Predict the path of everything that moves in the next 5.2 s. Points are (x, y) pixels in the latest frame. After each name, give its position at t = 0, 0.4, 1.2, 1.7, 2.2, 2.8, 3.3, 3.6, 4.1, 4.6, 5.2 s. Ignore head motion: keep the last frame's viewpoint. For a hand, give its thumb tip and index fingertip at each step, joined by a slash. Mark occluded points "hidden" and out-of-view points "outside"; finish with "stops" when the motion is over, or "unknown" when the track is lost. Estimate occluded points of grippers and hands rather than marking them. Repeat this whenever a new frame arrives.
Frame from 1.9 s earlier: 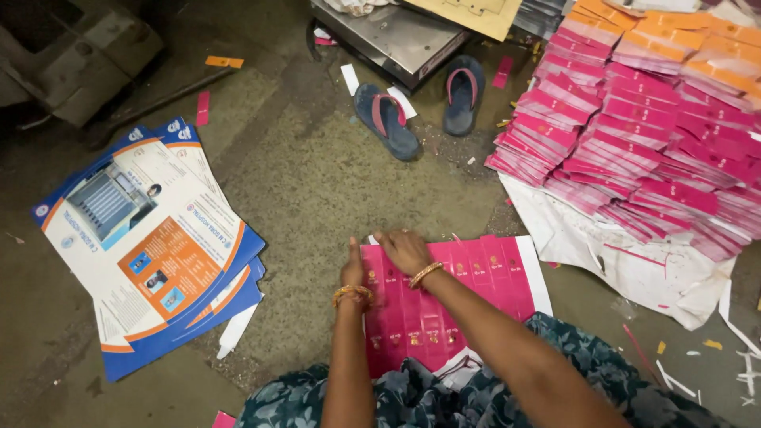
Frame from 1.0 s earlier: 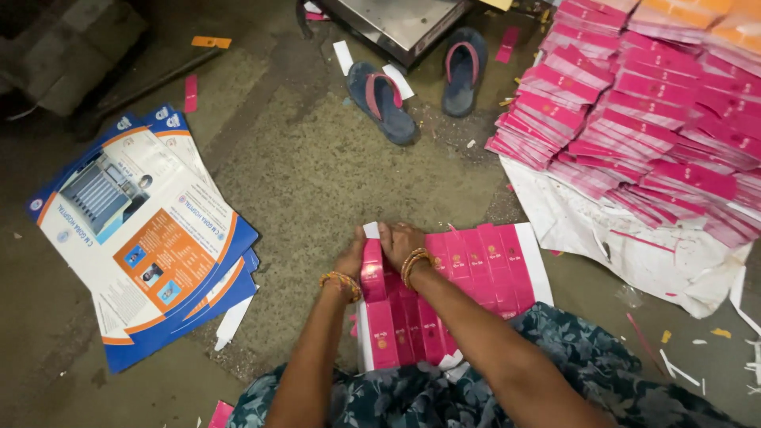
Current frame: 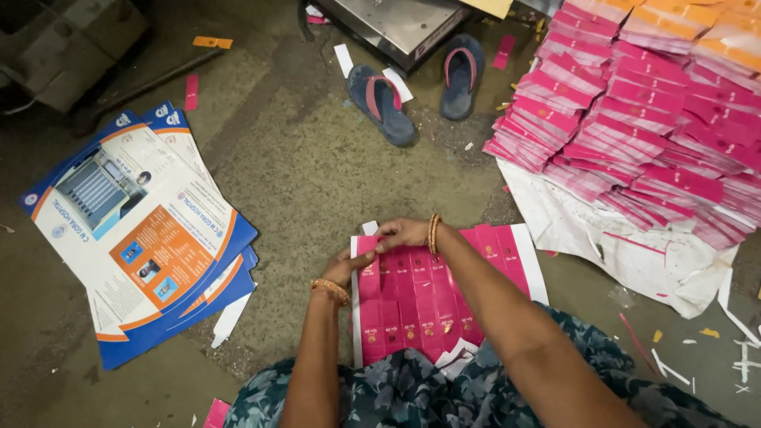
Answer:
bundle of pink labels: (369, 264) (370, 263) (375, 263) (374, 266) (365, 273) (364, 308) (364, 287) (367, 264) (276, 239) (442, 236) (462, 257)
left hand: (372, 252)/(373, 249) (375, 253)/(371, 247) (374, 255)/(377, 246) (374, 258)/(378, 250) (343, 246)/(364, 253) (342, 266)/(336, 273) (388, 332)/(384, 332) (386, 321)/(383, 320) (394, 320)/(386, 333) (434, 265)/(421, 251) (450, 274)/(437, 249)
right hand: (378, 250)/(372, 247) (377, 257)/(375, 240) (385, 218)/(386, 234) (379, 219)/(382, 231) (360, 268)/(366, 255) (375, 322)/(359, 307) (363, 292)/(359, 278) (362, 258)/(370, 254) (283, 256)/(282, 224) (452, 224)/(453, 213) (481, 266)/(487, 247)

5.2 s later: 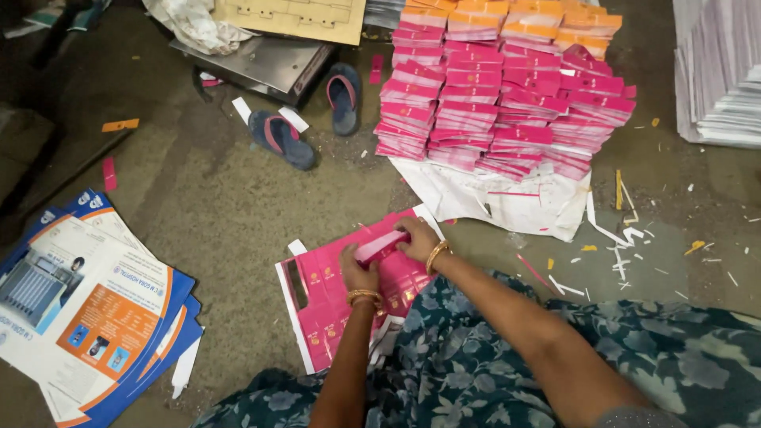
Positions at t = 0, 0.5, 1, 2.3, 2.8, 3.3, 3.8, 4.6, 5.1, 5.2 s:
stack of pink die-cut label sheets: (360, 289) (360, 289) (360, 289) (360, 289) (360, 289) (360, 289) (372, 276) stops
bundle of pink labels: (380, 246) (377, 253) (367, 248) (459, 156) hidden hidden hidden hidden hidden hidden
left hand: (376, 264)/(358, 246) (370, 266)/(353, 243) (369, 259)/(349, 230) (316, 272)/(303, 291) (318, 263)/(313, 279) (294, 248)/(320, 269) (294, 247)/(313, 266) (330, 256)/(302, 257) (302, 246)/(314, 261) (298, 242)/(316, 258)
right hand: (397, 249)/(397, 231) (391, 254)/(383, 228) (377, 249)/(369, 241) (439, 161)/(447, 175) (317, 241)/(325, 243) (319, 232)/(327, 238) stops

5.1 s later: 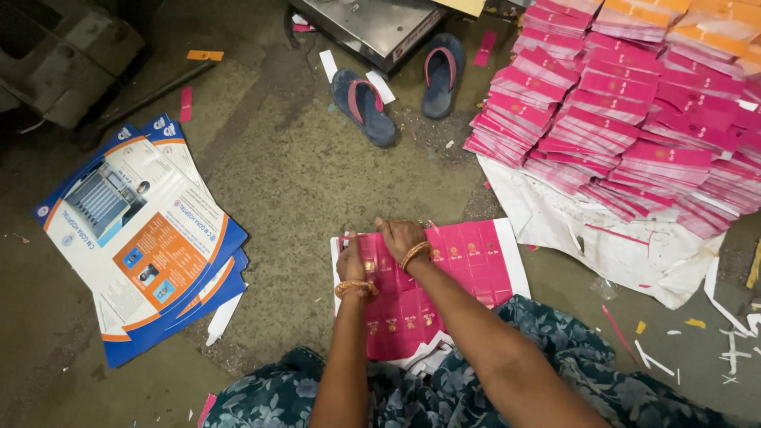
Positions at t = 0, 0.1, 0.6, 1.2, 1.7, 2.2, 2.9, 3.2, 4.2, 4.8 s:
bundle of pink labels: (370, 257) (371, 257) (372, 257) (372, 257) hidden hidden hidden hidden hidden (358, 271)
left hand: (355, 231)/(364, 249) (352, 226)/(367, 246) (351, 228)/(366, 253) (357, 245)/(365, 243) (359, 251)/(367, 245) (359, 256)/(366, 250) (364, 252)/(369, 248) (363, 253)/(368, 249) (355, 257)/(361, 250) (350, 261)/(361, 254)
right hand: (378, 220)/(389, 233) (378, 220)/(388, 232) (380, 215)/(392, 229) (381, 214)/(392, 231) (371, 275)/(361, 260) (363, 286)/(357, 281) (367, 286)/(366, 282) (366, 282)/(366, 275) (368, 285)/(368, 273) (368, 299)/(362, 293)

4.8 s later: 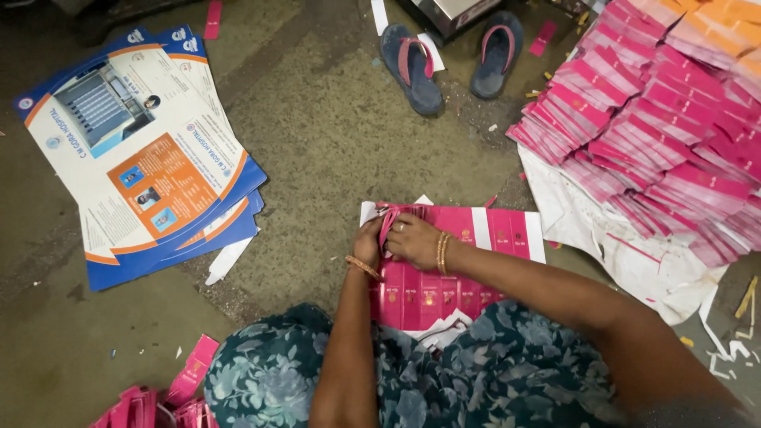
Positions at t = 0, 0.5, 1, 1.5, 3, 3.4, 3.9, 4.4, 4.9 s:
bundle of pink labels: (389, 228) (381, 234) (383, 235) (384, 237) (455, 270) (472, 272) (461, 273) (462, 276) (469, 292)
single pink label with white back: (480, 229) (480, 229) (480, 229) (480, 229) (480, 229) (480, 229) (480, 229) (480, 229) (472, 245)
left hand: (379, 217)/(389, 213) (365, 211)/(381, 207) (368, 213)/(383, 210) (370, 213)/(387, 207) (441, 290)/(440, 249) (445, 287)/(444, 260) (445, 287)/(446, 241) (449, 288)/(448, 258) (449, 300)/(450, 289)
right hand: (399, 256)/(393, 249) (376, 249)/(378, 242) (396, 246)/(384, 240) (396, 243)/(383, 228) (461, 285)/(454, 255) (487, 260)/(485, 257) (479, 257)/(473, 254) (477, 262)/(470, 261) (473, 252)/(488, 240)

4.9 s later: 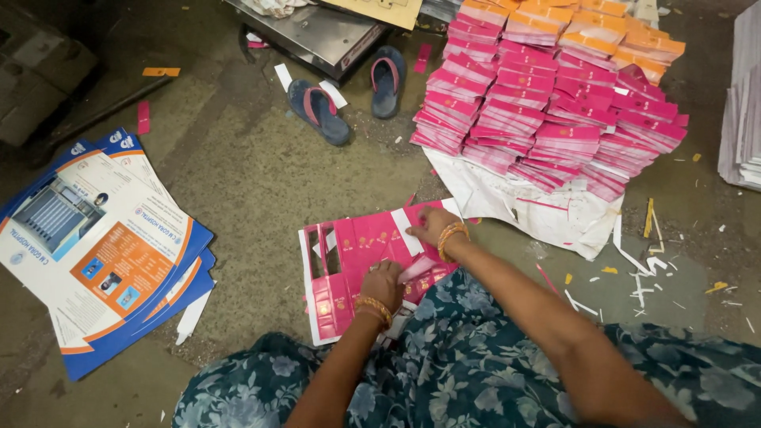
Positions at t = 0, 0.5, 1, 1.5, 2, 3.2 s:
bundle of pink labels: (415, 269) (419, 270) (419, 273) (418, 271) (417, 271) (397, 261)
left hand: (400, 280)/(399, 272) (398, 285)/(403, 273) (401, 288)/(403, 275) (401, 287)/(404, 274) (401, 287)/(403, 273) (396, 275)/(375, 251)
right hand: (408, 235)/(418, 222) (410, 230)/(416, 224) (396, 240)/(380, 237) (382, 239)/(370, 237) (395, 245)/(377, 237) (413, 270)/(407, 230)

